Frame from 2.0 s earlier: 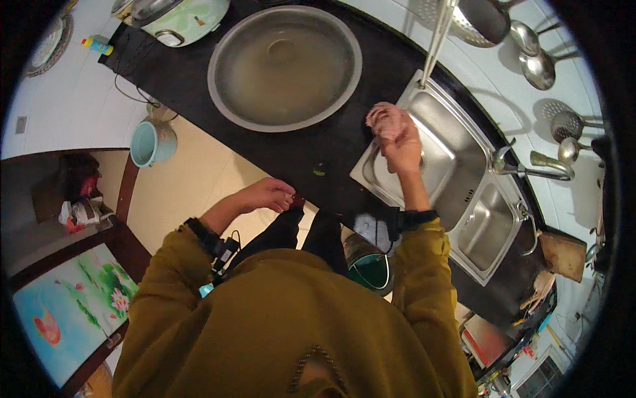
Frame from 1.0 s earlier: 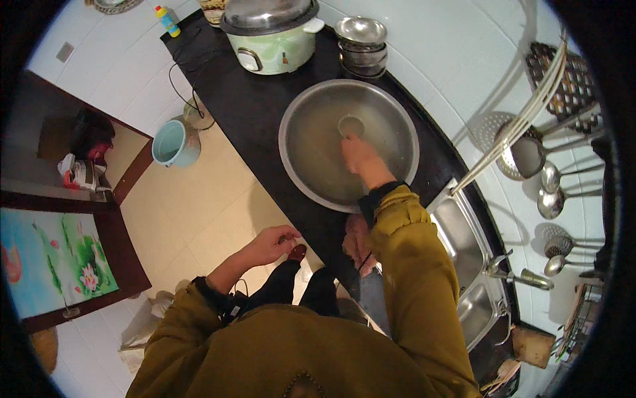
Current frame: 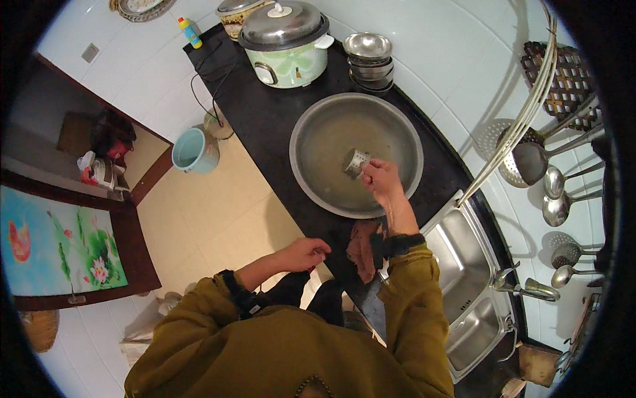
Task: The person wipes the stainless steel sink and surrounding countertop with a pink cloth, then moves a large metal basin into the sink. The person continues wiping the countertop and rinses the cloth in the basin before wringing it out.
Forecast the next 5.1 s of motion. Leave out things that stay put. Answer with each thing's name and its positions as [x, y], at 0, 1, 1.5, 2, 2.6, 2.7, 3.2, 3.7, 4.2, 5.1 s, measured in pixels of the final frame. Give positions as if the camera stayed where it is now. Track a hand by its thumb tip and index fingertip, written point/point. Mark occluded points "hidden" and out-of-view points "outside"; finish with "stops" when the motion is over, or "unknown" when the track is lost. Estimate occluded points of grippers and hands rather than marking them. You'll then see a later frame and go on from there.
pink cloth: [363, 249] [363, 249] [359, 237] [438, 170] [381, 222] [387, 224] [505, 219] [461, 186] [458, 176] [410, 106]
metal drain strainer: [356, 164] [424, 265] stops
left hand: [323, 256]/[328, 250] [331, 263]/[335, 259] [326, 199]/[335, 208] [322, 199]/[327, 203] [316, 228]/[320, 224] [311, 229]/[312, 224] [317, 246]/[301, 197] [318, 254]/[303, 202] [318, 254]/[304, 203] [322, 258]/[311, 211]
right hand: [362, 164]/[360, 167] [422, 271]/[424, 263] [359, 249]/[361, 229] [429, 172]/[444, 159] [377, 238]/[381, 225] [389, 227]/[394, 218] [517, 238]/[514, 230] [462, 198]/[461, 187] [453, 215]/[454, 202] [407, 135]/[401, 114]

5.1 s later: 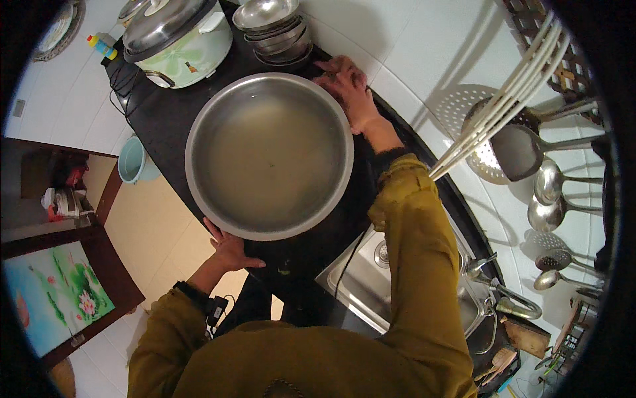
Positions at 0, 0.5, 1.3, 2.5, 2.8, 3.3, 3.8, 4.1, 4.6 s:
pink cloth: [340, 74] [388, 130] [338, 231] [372, 343] [341, 311] [301, 273] [317, 230] [258, 256] [241, 262]
green vegetable scrap: [284, 271] [284, 271] [284, 271] [284, 271] [284, 271] [284, 271] [284, 271] [246, 273] [286, 276]
left hand: [262, 268]/[243, 217] [263, 266]/[243, 213] [265, 261]/[238, 204] [256, 265]/[238, 201] [255, 266]/[237, 201] [250, 256]/[241, 202] [245, 248]/[260, 257] [246, 243]/[263, 250] [226, 229]/[233, 231]
right hand: [343, 109]/[331, 84] [369, 151]/[387, 138] [363, 231]/[369, 222] [371, 344]/[387, 335] [321, 310]/[343, 296] [303, 270]/[316, 254] [313, 238]/[318, 214] [264, 270]/[253, 256] [248, 271]/[245, 253]

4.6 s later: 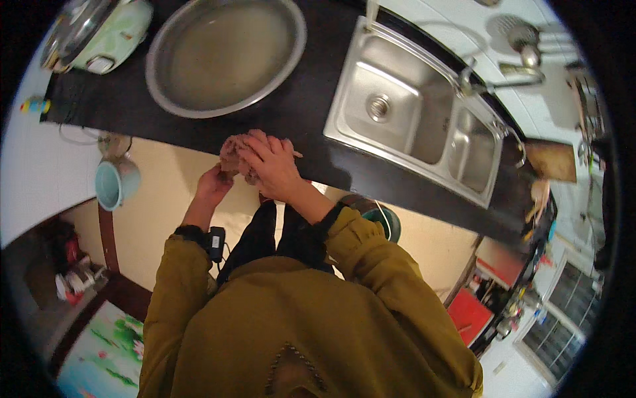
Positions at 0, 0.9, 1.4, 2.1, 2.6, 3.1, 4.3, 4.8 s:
pink cloth: [241, 156] [452, 208] [439, 201] [436, 225] [436, 225] [440, 214] [467, 212] [468, 205]
green vegetable scrap: [293, 152] [357, 127] hidden hidden hidden hidden hidden hidden
left hand: [217, 163]/[225, 161] [311, 177]/[306, 187] [388, 181]/[390, 188] [350, 325]/[388, 320] [348, 323]/[366, 319] [401, 217]/[432, 206] [443, 212]/[457, 212] [444, 208]/[460, 202]
right hand: [255, 172]/[242, 150] [443, 226]/[464, 210] [417, 208]/[443, 190] [388, 303]/[392, 298] [324, 346]/[326, 345] [328, 327]/[345, 329] [394, 335]/[410, 330] [422, 326]/[436, 319]

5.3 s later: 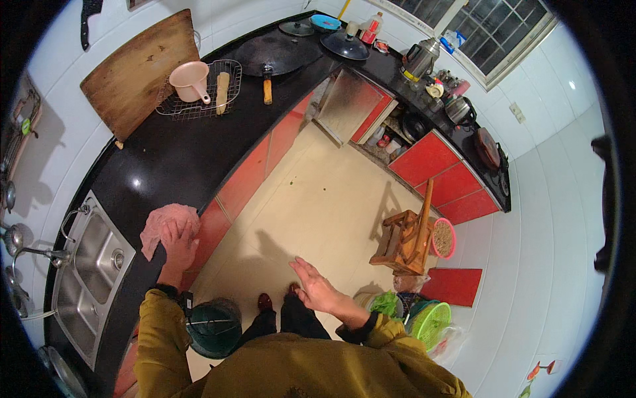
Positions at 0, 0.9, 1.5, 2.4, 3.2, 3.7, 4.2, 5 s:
pink cloth: [169, 226] [209, 163] [172, 206] [137, 187] [148, 147] [102, 184] [122, 204] [160, 167]
left hand: [194, 243]/[189, 222] [201, 216]/[193, 199] [168, 245]/[152, 235] [175, 245]/[158, 237] [177, 244]/[160, 237] [179, 244]/[162, 236] [178, 243]/[159, 235] [178, 241]/[150, 236]
right hand: [301, 290]/[294, 262] [211, 184]/[206, 161] [183, 217]/[168, 208] [144, 193]/[134, 193] [150, 153]/[146, 147] [100, 186]/[92, 183] [124, 206]/[111, 199] [164, 156]/[152, 148]

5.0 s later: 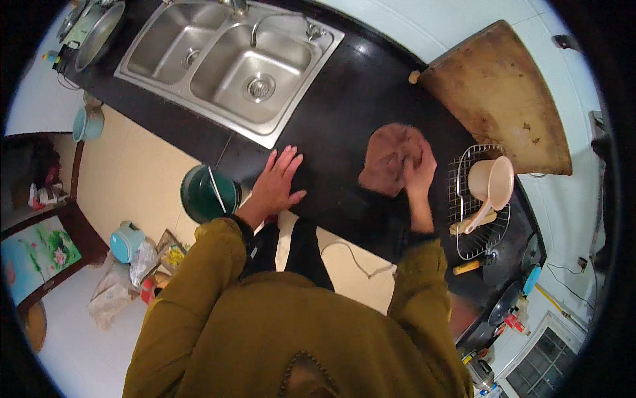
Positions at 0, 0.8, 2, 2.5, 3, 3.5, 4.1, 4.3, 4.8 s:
pink cloth: [393, 157] [369, 235] [252, 171] [382, 231] [415, 247] stops
wire rack basket: [479, 202] [479, 202] [479, 202] [479, 202] [479, 202] [469, 204] [276, 156] [232, 126] [243, 70]
pink plastic ladle: [492, 182] [492, 182] [492, 182] [492, 182] [492, 182] [486, 179] [266, 100] [217, 79] [234, 38]
long beige loofah: [473, 223] [473, 223] [473, 223] [473, 223] [473, 223] [469, 231] [315, 169] [271, 134] [271, 80]
left hand: [301, 194]/[301, 156] [242, 182]/[230, 153] [193, 214]/[179, 192] [298, 192]/[300, 161] [446, 162]/[436, 143] [422, 173]/[424, 156] [201, 164]/[194, 153] [169, 138]/[165, 131] [186, 79]/[184, 76]
right hand: [407, 159]/[416, 139] [360, 242]/[354, 234] [245, 189]/[233, 179] [367, 245]/[370, 226] [459, 257]/[457, 250] [457, 261]/[464, 253] [335, 206]/[338, 191] [289, 160]/[292, 150] [279, 97]/[282, 93]

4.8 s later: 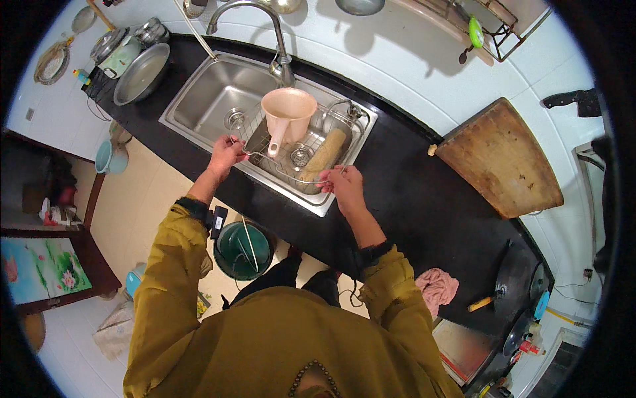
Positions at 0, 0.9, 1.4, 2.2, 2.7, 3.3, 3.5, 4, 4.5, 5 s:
pink cloth: [436, 290] [436, 290] [446, 286] [400, 262] [468, 231] [388, 252] [412, 274] [334, 240] [337, 248] [280, 226]
left hand: [240, 144]/[237, 140] [237, 159]/[229, 149] [318, 234]/[330, 221] [321, 232]/[329, 216] [320, 236]/[326, 219] [329, 232]/[335, 218] [329, 234]/[333, 217] [252, 273]/[245, 257] [265, 284]/[259, 268] [248, 297]/[239, 283]
right hand: [330, 173]/[331, 168] [386, 234]/[395, 219] [437, 277]/[455, 269] [367, 273]/[369, 262] [470, 225]/[478, 220] [355, 270]/[356, 251] [383, 285]/[389, 266] [311, 250]/[309, 227] [327, 261]/[316, 250] [276, 230]/[262, 220]

